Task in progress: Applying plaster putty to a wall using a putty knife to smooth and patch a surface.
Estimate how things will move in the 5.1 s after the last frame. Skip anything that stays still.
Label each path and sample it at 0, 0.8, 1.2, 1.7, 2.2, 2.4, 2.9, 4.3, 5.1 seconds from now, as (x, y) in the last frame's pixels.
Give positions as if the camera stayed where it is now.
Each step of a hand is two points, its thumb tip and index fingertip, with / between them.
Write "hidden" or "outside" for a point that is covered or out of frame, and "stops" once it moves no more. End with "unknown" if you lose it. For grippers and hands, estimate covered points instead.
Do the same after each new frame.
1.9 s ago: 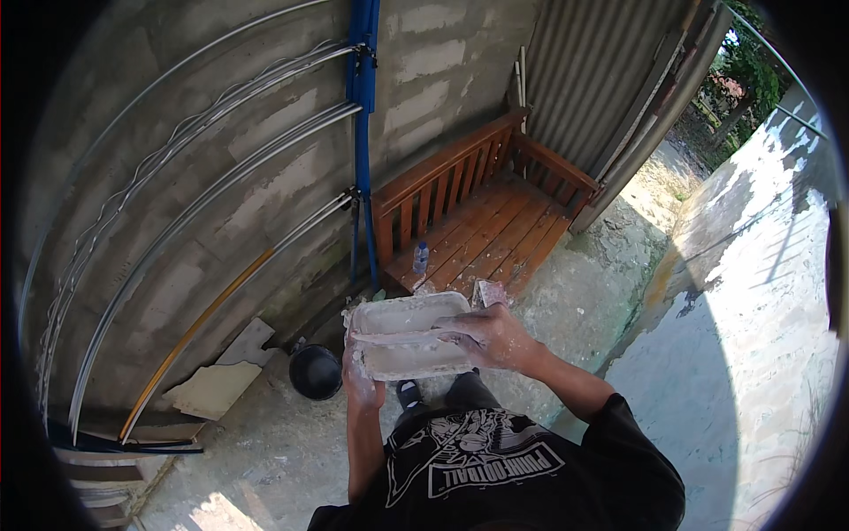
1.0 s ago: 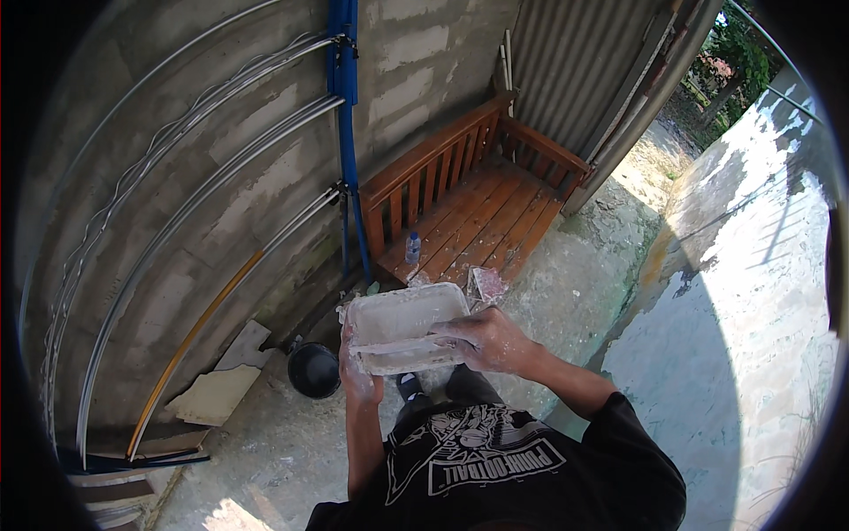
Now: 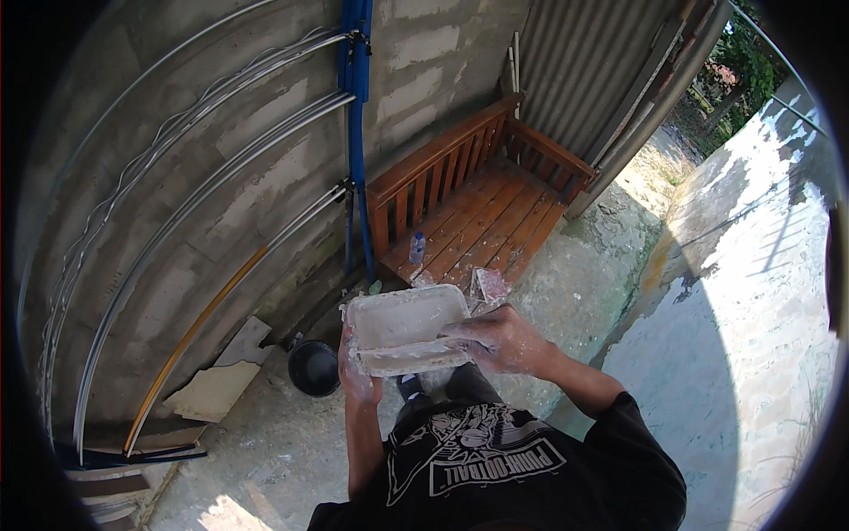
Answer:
wide flat plaster-coated scraper: (409, 352) (405, 350) (407, 325) (405, 359) (399, 325) (397, 353) (401, 329) (409, 334) (410, 360)
right hand: (467, 347)/(447, 330) (455, 357)/(436, 340) (457, 340)/(440, 323) (461, 356)/(443, 341) (450, 337)/(431, 322) (448, 357)/(426, 346) (451, 346)/(434, 328) (463, 346)/(445, 326) (463, 357)/(446, 342)

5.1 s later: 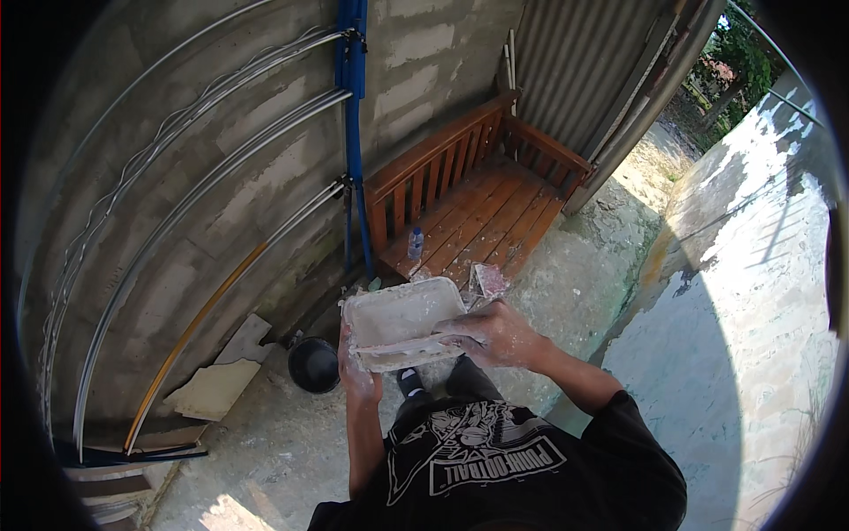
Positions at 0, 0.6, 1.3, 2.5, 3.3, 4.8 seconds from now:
rectangular plastic putty tray: (405, 324) (409, 328) (411, 327) (413, 331) (418, 341) (391, 336)
wide flat plaster-coated scraper: (405, 345) (394, 328) (399, 306) (399, 305) (388, 300) (360, 332)
left hand: (343, 333)/(355, 309) (348, 340)/(357, 313) (352, 332)/(360, 306) (353, 334)/(360, 312) (361, 338)/(363, 307) (363, 354)/(359, 352)
right hand: (458, 343)/(441, 327) (445, 337)/(424, 324) (452, 324)/(435, 304) (453, 321)/(436, 306) (426, 299)/(414, 281) (448, 292)/(454, 282)

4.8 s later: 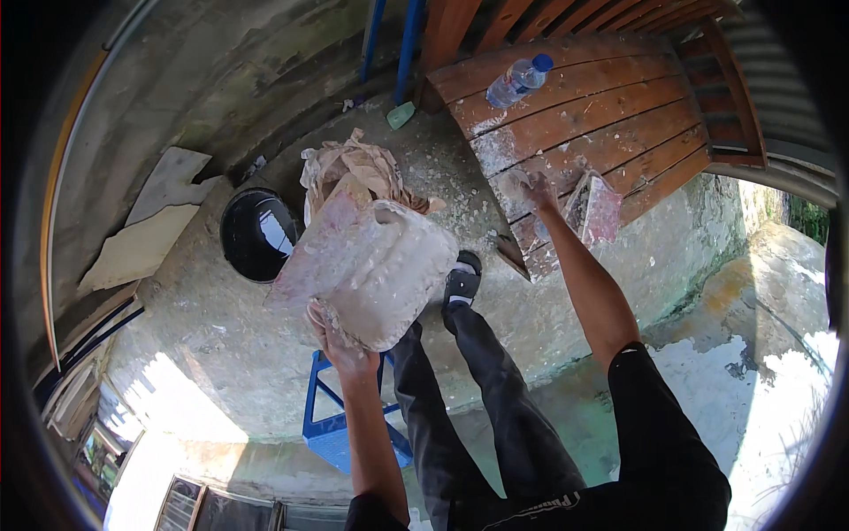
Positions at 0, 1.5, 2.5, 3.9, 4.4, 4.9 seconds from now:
rectangular plastic putty tray: (387, 276) (419, 263) (411, 272) outside hidden hidden
wide flat plaster-coated scraper: (322, 247) (359, 244) (349, 250) hidden hidden hidden
small green-handled putty knife: (515, 192) (453, 261) (520, 193) hidden hidden hidden
left hand: (313, 314)/(312, 290) (355, 296)/(353, 275) (347, 301)/(347, 277) unknown
right hand: (514, 186)/(529, 174) (442, 273)/(471, 251) (528, 189)/(531, 180) unknown

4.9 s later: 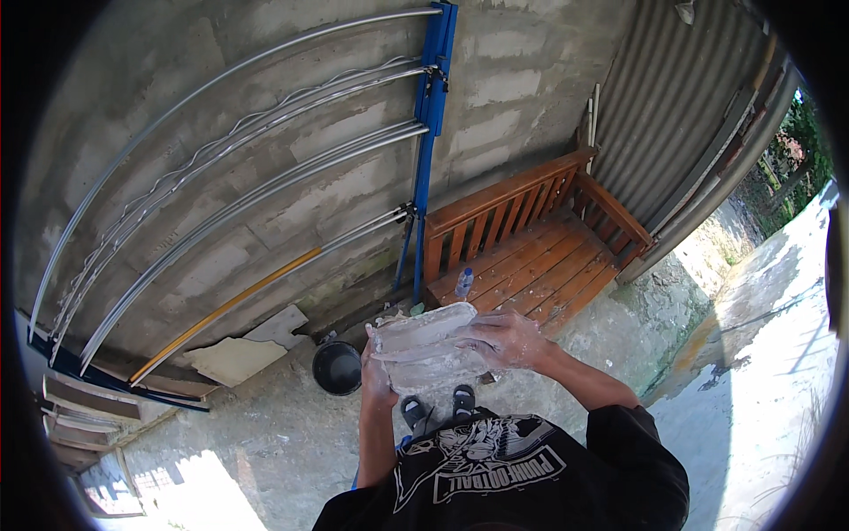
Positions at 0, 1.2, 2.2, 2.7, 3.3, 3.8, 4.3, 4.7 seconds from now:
rectangular plastic putty tray: (430, 349) (403, 355) (386, 361) (385, 366) (379, 369) (378, 377) (388, 375) (419, 369)
wide flat plaster-coated scraper: (424, 345) (390, 366) (374, 341) (367, 346) (358, 382) (358, 372) (376, 378) (406, 378)
left hand: (370, 333)/(399, 325) (344, 331)/(372, 326) (327, 333)/(356, 330) (326, 338)/(350, 336) (318, 346)/(343, 342) (317, 352)/(343, 350) (330, 348)/(356, 346) (357, 346)/(383, 342)
right hand: (471, 348)/(461, 335) (450, 371)/(428, 360) (428, 368)/(407, 352) (417, 374)/(399, 357) (416, 386)/(396, 371) (413, 382)/(390, 373) (422, 385)/(409, 373) (463, 390)/(443, 377)

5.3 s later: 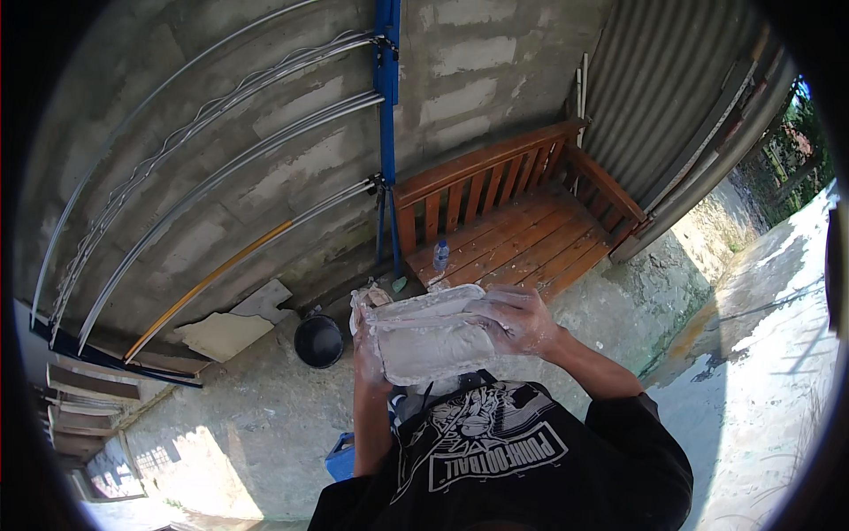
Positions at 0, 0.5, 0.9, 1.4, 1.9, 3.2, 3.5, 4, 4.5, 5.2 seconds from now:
rectangular plastic putty tray: (430, 337) (453, 346) (460, 349) (447, 343) (437, 345) (433, 352) (438, 353) (437, 356) (444, 356) (441, 362)
wide flat plaster-coated scraper: (424, 312) (460, 358) (459, 339) (452, 347) (447, 365) (441, 368) (441, 369) (444, 378) (442, 368) (454, 380)
left hand: (364, 314)/(392, 306) (388, 337)/(413, 327) (396, 341)/(417, 329) (383, 339)/(405, 325) (367, 343)/(393, 330) (365, 354)/(394, 337) (369, 356)/(399, 339) (367, 357)/(397, 341) (371, 358)/(400, 341) (374, 363)/(402, 346)
right hand: (481, 328)/(468, 313) (511, 346)/(496, 334) (512, 335)/(500, 329) (503, 336)/(492, 326) (495, 344)/(480, 338) (484, 354)/(470, 348) (487, 349)/(475, 341) (498, 358)/(481, 352) stops

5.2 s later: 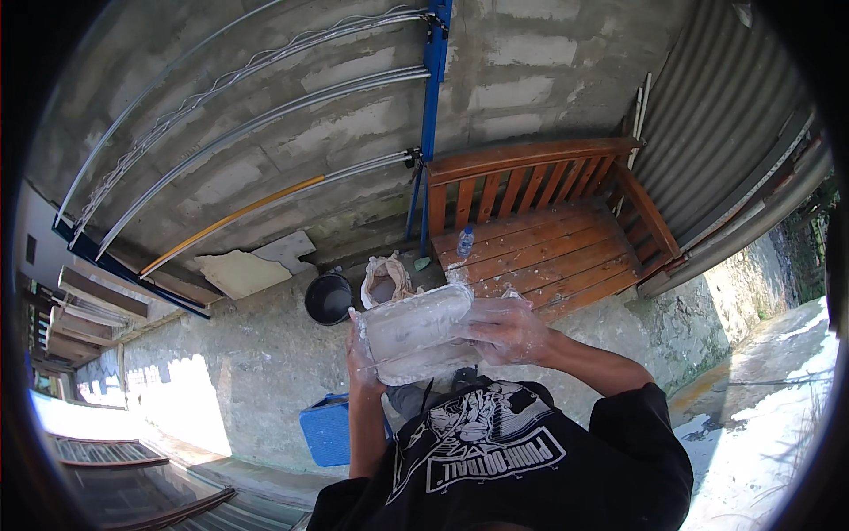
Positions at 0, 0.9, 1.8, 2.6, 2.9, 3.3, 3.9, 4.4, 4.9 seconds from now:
rectangular plastic putty tray: (418, 335) (418, 336) (420, 340) (424, 329) (422, 325) (424, 324) (416, 307) (410, 311) (444, 338)
wide flat plaster-coated scraper: (417, 350) (412, 335) (416, 351) (417, 336) (414, 328) (419, 315) (413, 275) (397, 288) (421, 342)
left hand: (351, 316)/(385, 309) (349, 319)/(382, 311) (352, 324)/(383, 316) (357, 314)/(386, 306) (358, 311)/(385, 303) (362, 311)/(387, 304) (365, 265)/(389, 265) (374, 250)/(401, 264) (434, 266)/(453, 293)
right hand: (473, 341)/(455, 330) (472, 345)/(455, 334) (471, 344)/(450, 334) (472, 337)/(460, 326) (470, 326)/(458, 313) (476, 327)/(459, 313) (461, 319)/(450, 293) (436, 334)/(428, 307) (452, 391)/(460, 362)

